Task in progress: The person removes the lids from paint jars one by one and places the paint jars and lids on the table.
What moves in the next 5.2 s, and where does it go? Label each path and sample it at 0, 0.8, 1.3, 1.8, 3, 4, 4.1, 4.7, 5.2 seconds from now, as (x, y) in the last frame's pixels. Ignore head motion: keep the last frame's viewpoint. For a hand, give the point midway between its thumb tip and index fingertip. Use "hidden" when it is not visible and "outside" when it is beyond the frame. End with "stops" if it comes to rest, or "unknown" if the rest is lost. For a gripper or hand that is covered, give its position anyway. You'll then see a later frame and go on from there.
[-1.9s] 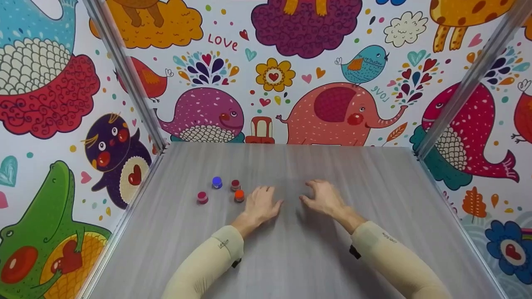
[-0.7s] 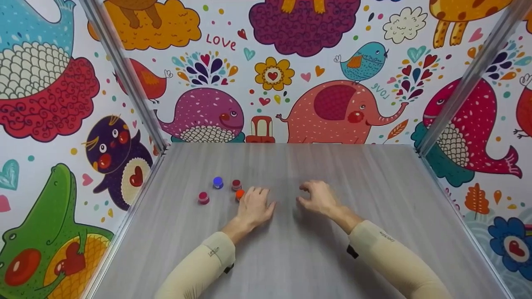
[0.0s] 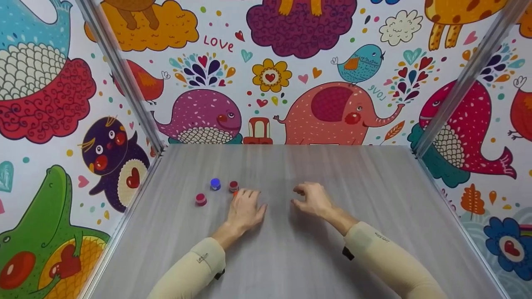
left hand: (262, 202) (253, 205) (244, 207) (239, 204) stops
right hand: (292, 200) (281, 198) (275, 198) (269, 198) (250, 197) stops

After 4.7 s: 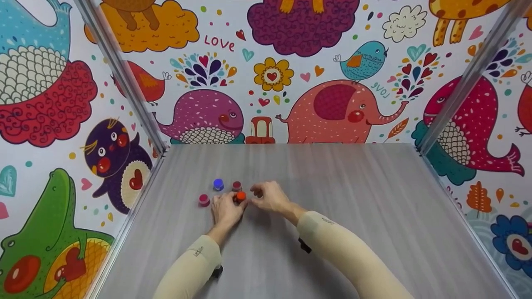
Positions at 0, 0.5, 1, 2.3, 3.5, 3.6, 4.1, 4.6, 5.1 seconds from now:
orange paint jar: (240, 199) (241, 200) (241, 199) (252, 194) (262, 194) (263, 194) (267, 195) (271, 197) (274, 199)
orange jar lid: (241, 195) (242, 196) (242, 195) (252, 190) (263, 190) (265, 190) (269, 191) (273, 193) (276, 195)
left hand: (243, 203) (243, 203) (243, 202) (255, 199) (265, 198) (267, 198) (271, 198) (275, 202) (280, 204)
right hand: (250, 199) (249, 198) (250, 197) (255, 193) (261, 196) (262, 195) (265, 197) (268, 200) (272, 201)

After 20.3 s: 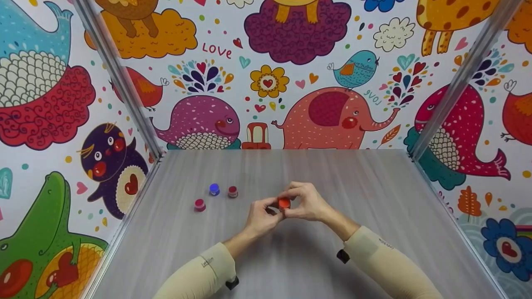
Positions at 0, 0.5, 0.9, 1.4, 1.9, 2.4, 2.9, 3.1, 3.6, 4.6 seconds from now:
orange jar lid: (284, 203) (284, 202) (284, 202) (283, 203) (284, 204) (284, 204) (286, 202) (289, 200) (295, 196) (306, 194)
right hand: (280, 209) (277, 209) (279, 208) (278, 208) (279, 210) (279, 210) (282, 206) (284, 205) (289, 201) (302, 199)

